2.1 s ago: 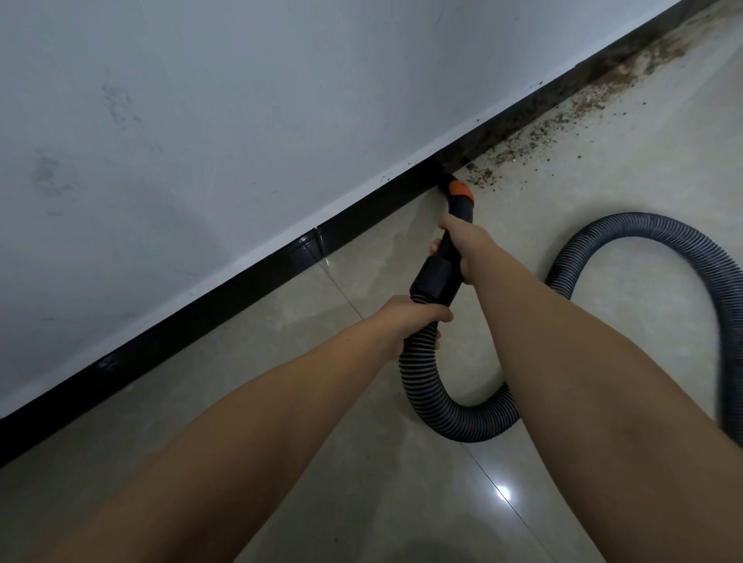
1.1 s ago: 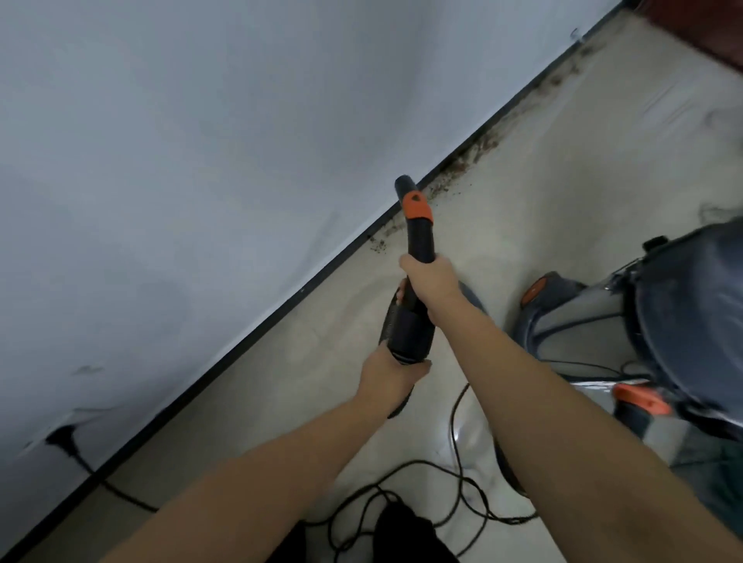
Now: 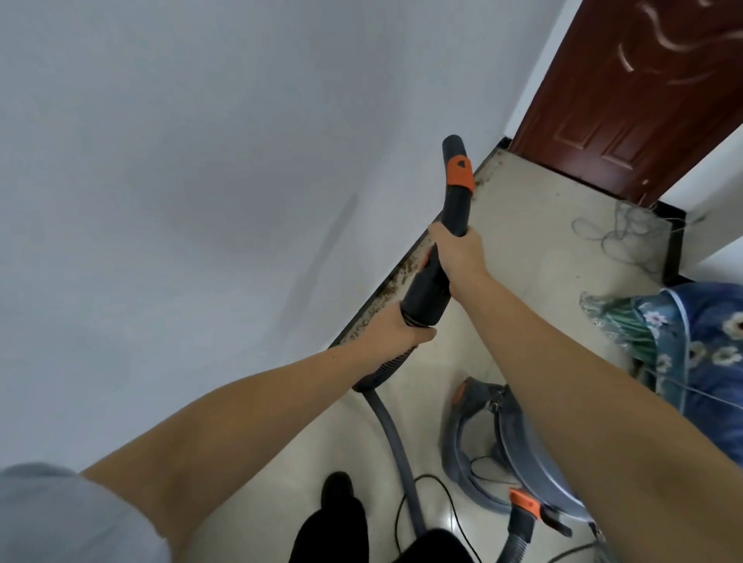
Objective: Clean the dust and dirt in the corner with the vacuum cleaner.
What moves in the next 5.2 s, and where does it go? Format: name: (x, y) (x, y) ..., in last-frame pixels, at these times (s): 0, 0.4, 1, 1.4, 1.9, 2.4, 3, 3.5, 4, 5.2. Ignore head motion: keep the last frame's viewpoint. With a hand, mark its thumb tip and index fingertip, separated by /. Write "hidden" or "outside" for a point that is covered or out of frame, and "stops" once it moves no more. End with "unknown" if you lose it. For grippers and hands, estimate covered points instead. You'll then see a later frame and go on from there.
black vacuum hose with orange-trimmed nozzle: (427, 296) (451, 234) (493, 161) (498, 141) (496, 156) (494, 226) (444, 303) (423, 328) (416, 333) (395, 331)
left hand: (434, 335)/(426, 327) (453, 264)/(448, 257) (493, 183)/(490, 182) (499, 160)/(498, 155) (510, 164)/(510, 162) (517, 223)/(514, 226) (458, 296)/(456, 299) (433, 325)/(427, 332) (427, 329)/(423, 335) (407, 329)/(402, 334)
right hand: (431, 231)/(438, 233) (458, 186)/(464, 190) (501, 128)/(499, 138) (502, 115)/(502, 127) (480, 144)/(481, 153) (469, 229)/(468, 228) (425, 311)/(424, 309) (407, 334)/(407, 331) (401, 339)/(401, 336) (378, 338)/(378, 336)

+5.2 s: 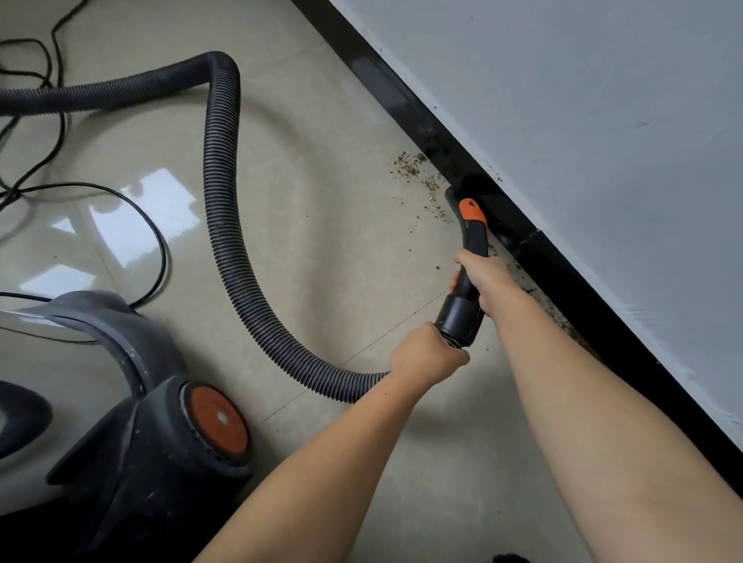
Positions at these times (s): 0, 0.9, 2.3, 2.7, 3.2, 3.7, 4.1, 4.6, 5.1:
black vacuum hose with orange-trimmed nozzle: (460, 317) (457, 280) (464, 382) (453, 397) (458, 320) (449, 327) (430, 305) (427, 268) (437, 280)
left hand: (457, 355)/(448, 340) (461, 318)/(450, 307) (477, 424)/(456, 409) (468, 438)/(442, 416) (460, 364)/(443, 363) (468, 365)/(456, 374) (444, 339)/(436, 345) (441, 301)/(434, 308) (456, 314)/(448, 321)
right hand: (452, 265)/(458, 265) (439, 231)/(444, 233) (443, 320)/(446, 324) (429, 334)/(433, 338) (448, 268)/(454, 271) (423, 270)/(428, 274) (414, 255)/(420, 254) (411, 224)/(418, 223) (413, 235)/(419, 234)

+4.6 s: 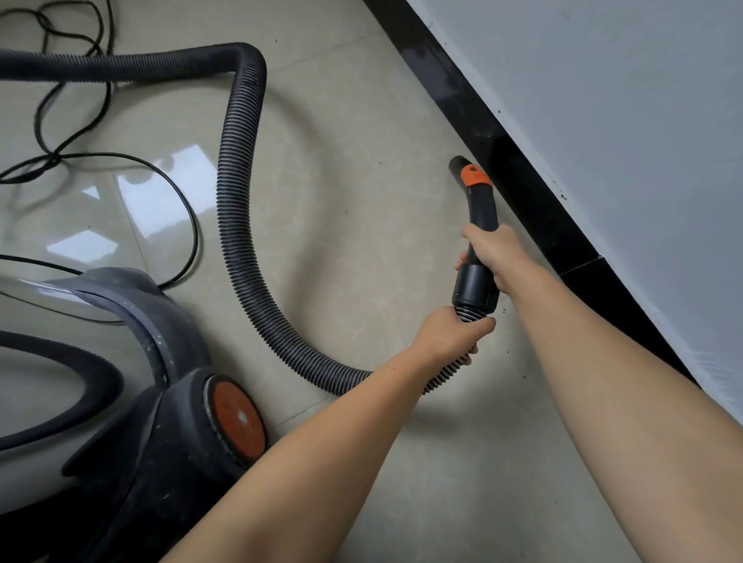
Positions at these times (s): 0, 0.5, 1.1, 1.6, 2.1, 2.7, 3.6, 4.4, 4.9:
black vacuum hose with orange-trimmed nozzle: (476, 286) (487, 300) (509, 367) (488, 463) (491, 524) outside (580, 554) (577, 556) (566, 528)
left hand: (488, 323)/(480, 330) (505, 340)/(495, 346) (534, 415)/(520, 422) (493, 515)/(482, 513) outside outside outside outside outside
right hand: (463, 236)/(470, 235) (465, 249)/(470, 248) (478, 309)/(484, 312) (488, 389)/(493, 392) (501, 450)/(511, 456) (545, 544)/(555, 556) (604, 491)/(605, 495) (581, 477)/(582, 474) (573, 456)/(578, 458)

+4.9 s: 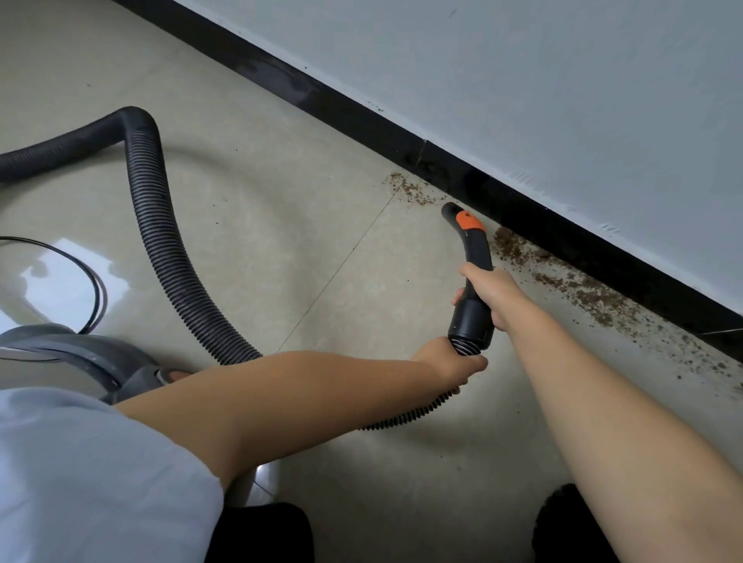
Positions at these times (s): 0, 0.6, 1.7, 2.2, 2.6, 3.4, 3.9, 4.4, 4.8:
black vacuum hose with orange-trimmed nozzle: (472, 320) (472, 293) (484, 301) (460, 296) (447, 279) (432, 280) (474, 398) (481, 418) (488, 395)
left hand: (480, 363)/(473, 360) (487, 332)/(479, 331) (500, 340)/(490, 340) (479, 338)/(470, 336) (466, 315)/(458, 314) (449, 315)/(442, 315) (486, 444)/(477, 438) (479, 467)/(473, 459) (485, 439)/(478, 431)
right hand: (458, 274)/(464, 276) (453, 251)/(460, 253) (462, 258)/(468, 260) (433, 254)/(441, 259) (419, 239)/(427, 240) (409, 239)/(416, 239) (462, 339)/(466, 339) (484, 361)/(492, 364) (496, 343)/(503, 346)

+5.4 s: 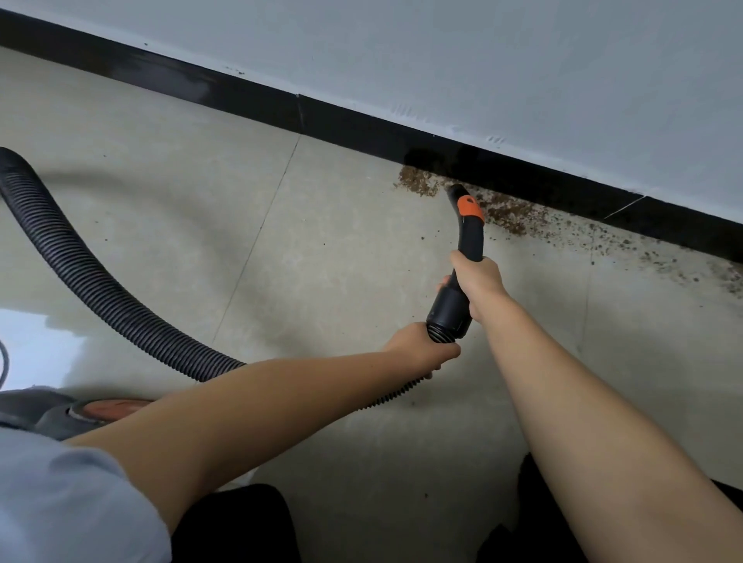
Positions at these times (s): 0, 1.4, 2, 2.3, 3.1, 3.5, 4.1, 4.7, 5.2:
black vacuum hose with orange-trimmed nozzle: (450, 310) (508, 308) (456, 290) (463, 325) (447, 385) (486, 377) (490, 370) (544, 367) (504, 350)
left hand: (454, 350)/(449, 344) (526, 352)/(516, 350) (480, 326)/(471, 327) (487, 361)/(476, 362) (451, 432)/(445, 427) (485, 422)/(477, 413) (496, 417)/(485, 408) (552, 413)/(546, 410) (512, 391)/(508, 387)
right hand: (450, 261)/(457, 263) (481, 261)/(487, 262) (421, 247)/(426, 248) (429, 278)/(433, 276) (444, 327)/(450, 328) (495, 326)/(501, 330) (489, 316)/(498, 318) (534, 313)/(543, 317) (499, 296)/(506, 298)

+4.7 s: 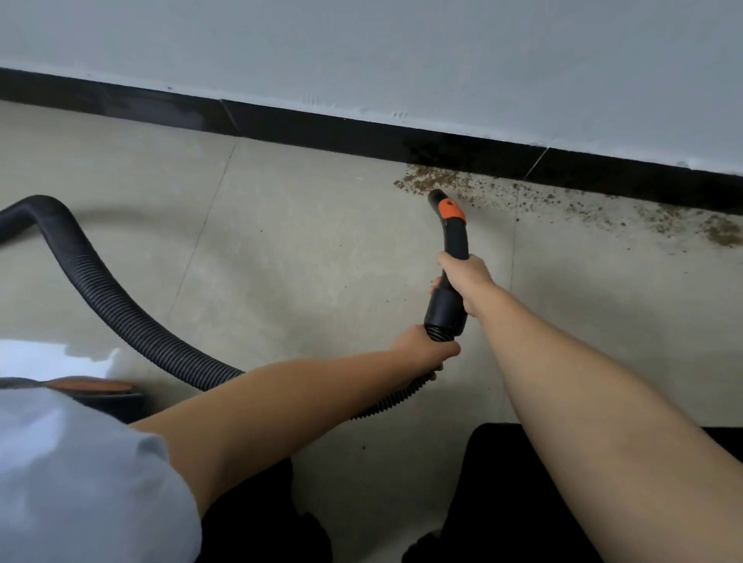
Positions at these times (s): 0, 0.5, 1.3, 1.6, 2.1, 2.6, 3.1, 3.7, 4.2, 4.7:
black vacuum hose with orange-trimmed nozzle: (446, 310) (411, 299) (441, 303) (458, 298) (476, 281) (458, 273) (427, 262) (472, 315) (514, 332) (522, 330)
left hand: (454, 350)/(447, 348) (419, 335)/(414, 332) (443, 339)/(436, 333) (461, 333)/(456, 328) (489, 318)/(483, 316) (475, 309)/(470, 307) (444, 296)/(438, 296) (480, 356)/(473, 350) (517, 374)/(507, 369) (530, 370)/(522, 365)
right hand: (436, 264)/(444, 266) (404, 252)/(411, 253) (444, 257)/(452, 259) (460, 251)/(468, 253) (462, 237)/(468, 235) (440, 231)/(445, 229) (406, 222)/(411, 220) (464, 269)/(471, 269) (514, 285)/(519, 288) (520, 281)/(526, 282)

